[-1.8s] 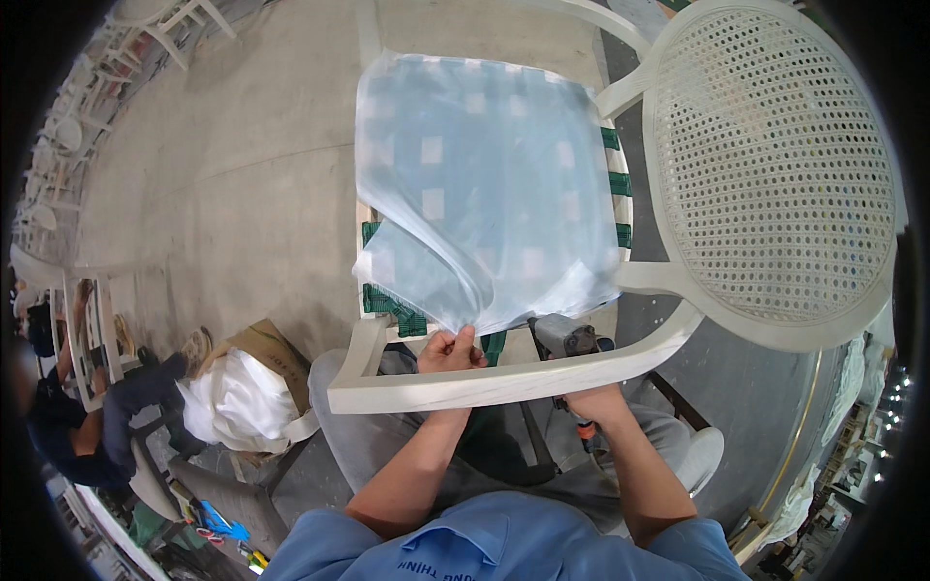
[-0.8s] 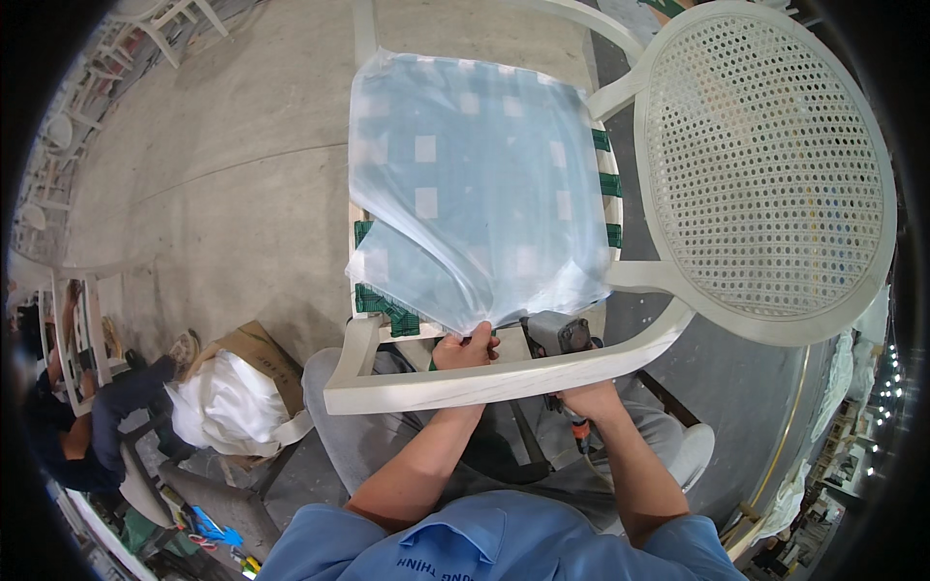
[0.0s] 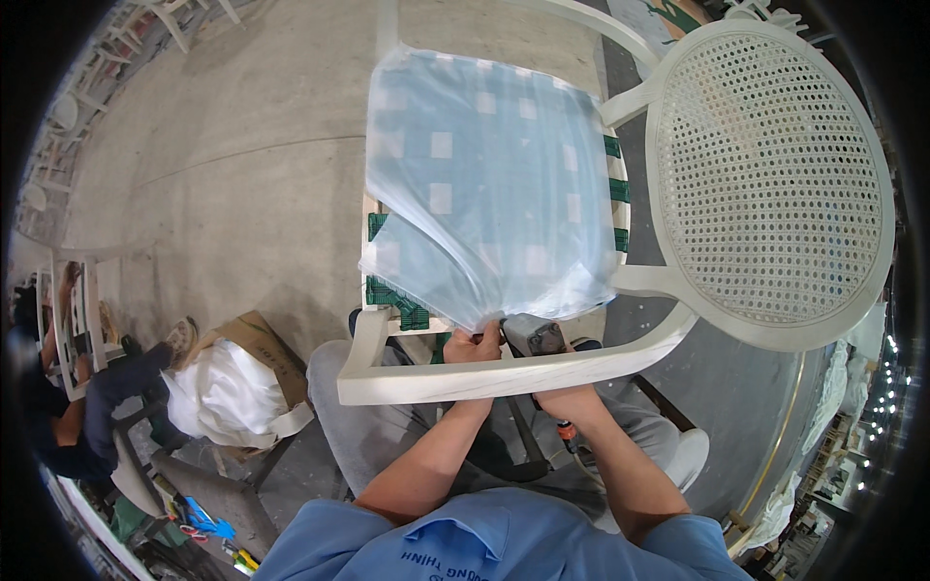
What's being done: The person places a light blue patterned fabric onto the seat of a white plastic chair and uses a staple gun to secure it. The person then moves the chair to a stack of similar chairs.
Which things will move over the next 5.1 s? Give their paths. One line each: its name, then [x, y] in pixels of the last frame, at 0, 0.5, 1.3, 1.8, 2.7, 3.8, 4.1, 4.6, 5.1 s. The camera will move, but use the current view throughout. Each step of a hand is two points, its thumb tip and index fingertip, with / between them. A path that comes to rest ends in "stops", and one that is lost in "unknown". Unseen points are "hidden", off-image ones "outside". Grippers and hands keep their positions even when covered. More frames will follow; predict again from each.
gray pneumatic staple gun: [542, 353] [538, 350] [542, 354] [543, 354] [513, 356] [510, 353] [514, 355] [507, 355] [490, 357]
left hand: [495, 320]/[492, 319] [458, 297]/[456, 306] [414, 328]/[420, 338] [460, 321]/[459, 329] [460, 322]/[458, 320] [420, 318]/[415, 330] [420, 324]/[413, 335] [433, 325]/[430, 340] [430, 324]/[428, 341]
right hand: [527, 366]/[526, 356] [522, 371]/[524, 337] [529, 378]/[528, 359] [529, 373]/[523, 357] [496, 379]/[497, 369] [499, 386]/[501, 386] [497, 385]/[492, 375] [493, 383]/[484, 363] [479, 382]/[476, 369]

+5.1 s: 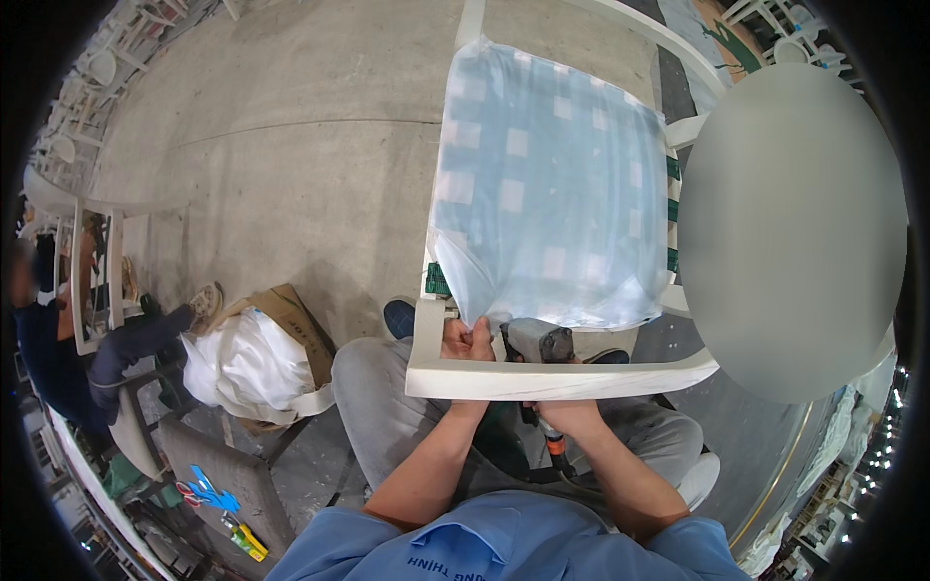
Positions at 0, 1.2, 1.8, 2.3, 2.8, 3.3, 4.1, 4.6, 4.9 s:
white armchair with cane back: [647, 211] [644, 188] [674, 198] [678, 209] [678, 209] [676, 210] stops
light blue fabric: [551, 187] [553, 183] [592, 207] [604, 226] [590, 225] [588, 225] [597, 224] [581, 217] [583, 216]
gray pneumatic staple gun: [541, 359] [664, 513] [647, 489] [631, 438] [601, 409] [599, 406] [601, 421] stops
left hand: [485, 319]/[479, 335] [436, 295]/[424, 262] [493, 310]/[495, 305] [532, 327]/[525, 336] [520, 347]/[502, 354] [517, 394]/[520, 384] [512, 365]/[505, 345] [529, 362]/[527, 344] [528, 361]/[527, 360]
right hand: [527, 383]/[525, 369] [669, 506]/[665, 494] [640, 487]/[640, 474] [617, 430]/[620, 424] [591, 412]/[591, 405] [586, 410]/[587, 400] [584, 412]/[585, 408] [587, 412]/[588, 395] [585, 411]/[585, 397]

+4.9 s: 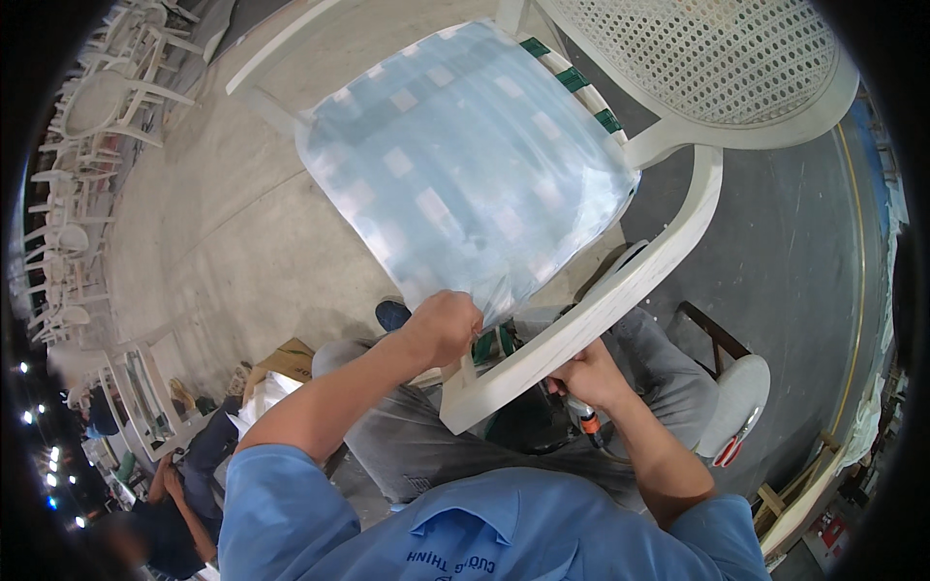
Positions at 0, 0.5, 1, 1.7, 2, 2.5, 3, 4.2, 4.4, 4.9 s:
light blue fabric: [466, 166] [467, 168] [460, 172] [460, 170] [458, 172] [459, 173] [454, 172] [451, 173] [448, 174] [462, 169]
gray pneumatic staple gun: [561, 363] [542, 349] [527, 354] [516, 354] [530, 352] [514, 359] [514, 362] [512, 361] [512, 365] [529, 365]
left hand: [466, 332]/[469, 331] [469, 336]/[472, 337] [450, 334]/[467, 330] [455, 349]/[474, 335] [455, 346]/[476, 335] [457, 344]/[476, 333] [453, 345]/[477, 331] [447, 339]/[470, 332] [437, 331]/[461, 321] [396, 258]/[386, 263]
right hand: [539, 365]/[536, 349] [537, 359]/[533, 364] [517, 365]/[517, 347] [502, 377]/[513, 329] [513, 383]/[526, 343] [504, 381]/[514, 330] [512, 390]/[514, 339] [494, 387]/[505, 335] [496, 387]/[505, 335] [523, 375]/[528, 354]

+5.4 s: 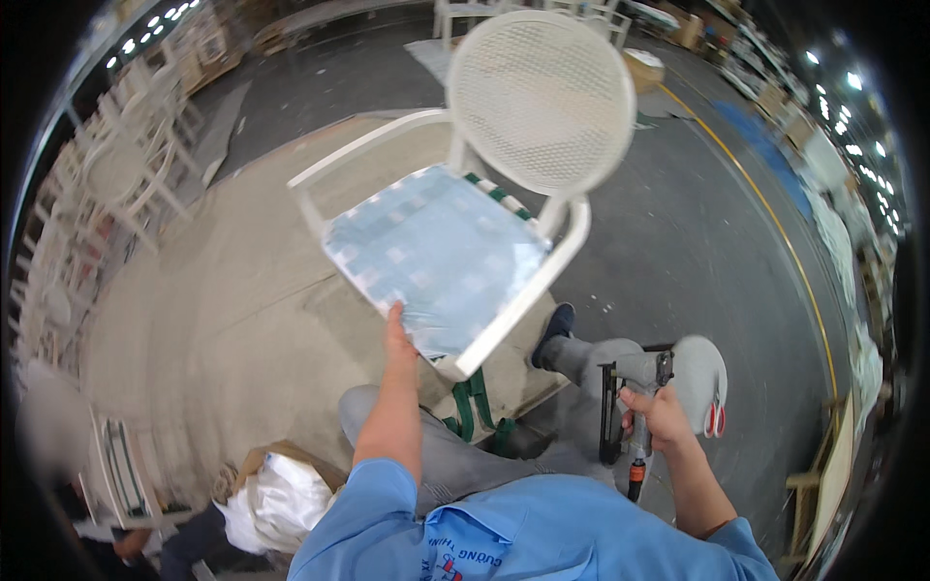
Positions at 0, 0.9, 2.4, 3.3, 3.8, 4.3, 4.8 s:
white armchair with cane back: [487, 203] [462, 187] [484, 192] [393, 206] [380, 208] [384, 204] [389, 203]
light blue fabric: [434, 256] [463, 265] [471, 257] [433, 262] [427, 262] [438, 262] [430, 265]
gray pneumatic staple gun: [635, 399] [715, 416] [700, 376] stops
left hand: [399, 299]/[411, 298] [425, 308]/[436, 306] [296, 214]/[259, 194] [270, 311]/[264, 319] [279, 326]/[273, 329] [297, 348]/[285, 341] [483, 331]/[473, 287]
right hand: [623, 392]/[624, 389] [716, 396]/[709, 396] [543, 315]/[557, 298] [519, 244]/[517, 219] [511, 214]/[505, 196] [550, 213]/[557, 203] [518, 287]/[518, 303]

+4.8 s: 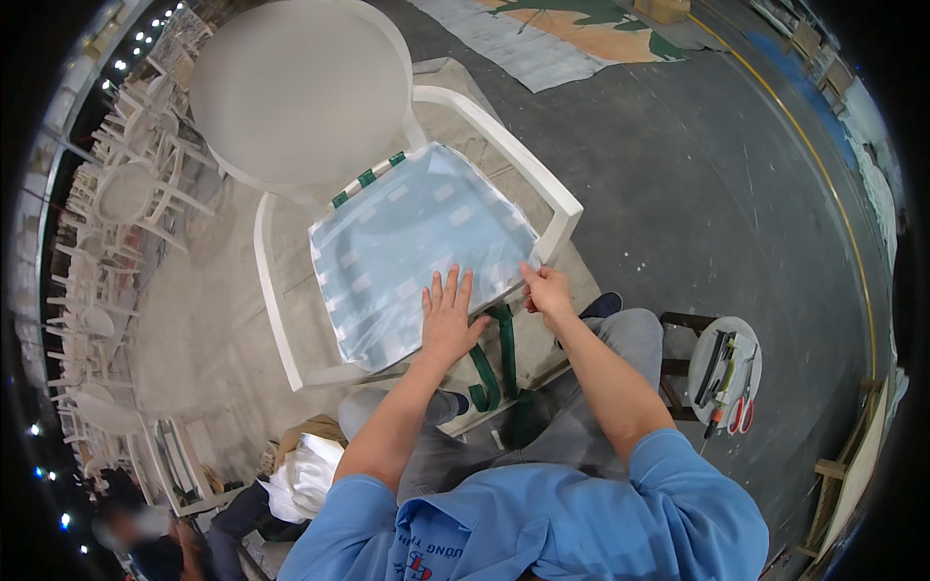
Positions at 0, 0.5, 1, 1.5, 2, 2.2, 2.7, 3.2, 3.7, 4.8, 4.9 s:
left hand: [483, 317]/[468, 271] [458, 357]/[450, 313] [420, 378]/[387, 342] [496, 310]/[492, 284] [516, 275]/[522, 263] [514, 272]/[520, 261] [519, 271]/[523, 263] [518, 287]/[517, 281] [517, 267]/[526, 286] [521, 302]/[511, 285] [520, 298]/[512, 279]
right hand: [522, 264]/[524, 281] [540, 269]/[539, 281] [545, 268]/[543, 275] [538, 271]/[537, 273] [536, 272]/[535, 277] [544, 272]/[541, 277] [531, 266]/[524, 271] [525, 265]/[525, 271] stops

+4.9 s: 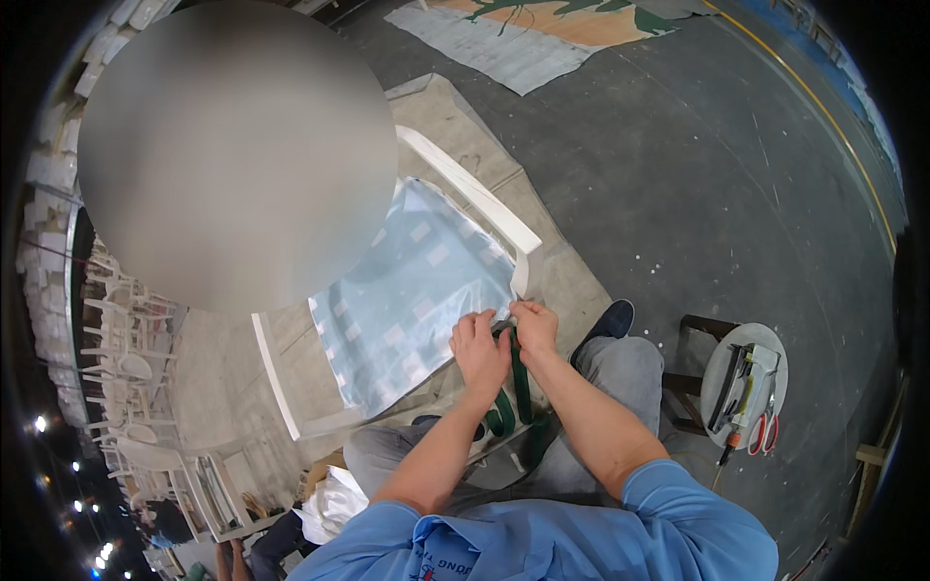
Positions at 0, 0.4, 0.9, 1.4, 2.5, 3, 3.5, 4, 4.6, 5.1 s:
gray pneumatic staple gun: [743, 385] [743, 385] [743, 385] [743, 385] [743, 385] [743, 385] [743, 385] [743, 385] [760, 395] [680, 341]
left hand: [508, 330]/[496, 311] [512, 313]/[509, 301] [511, 308]/[512, 304] [512, 317]/[517, 305] [509, 309]/[506, 295] [513, 308]/[511, 301] [513, 307]/[514, 303] [508, 321]/[518, 304] [511, 325]/[519, 301] [516, 328]/[520, 301]
right hand: [513, 299]/[514, 303] [516, 300]/[513, 302] [530, 315]/[526, 304] [532, 322]/[523, 299] [521, 307]/[519, 302] [521, 306]/[519, 299] [530, 320]/[521, 302] [612, 302]/[612, 295] [754, 385]/[766, 388] [665, 336]/[671, 324]

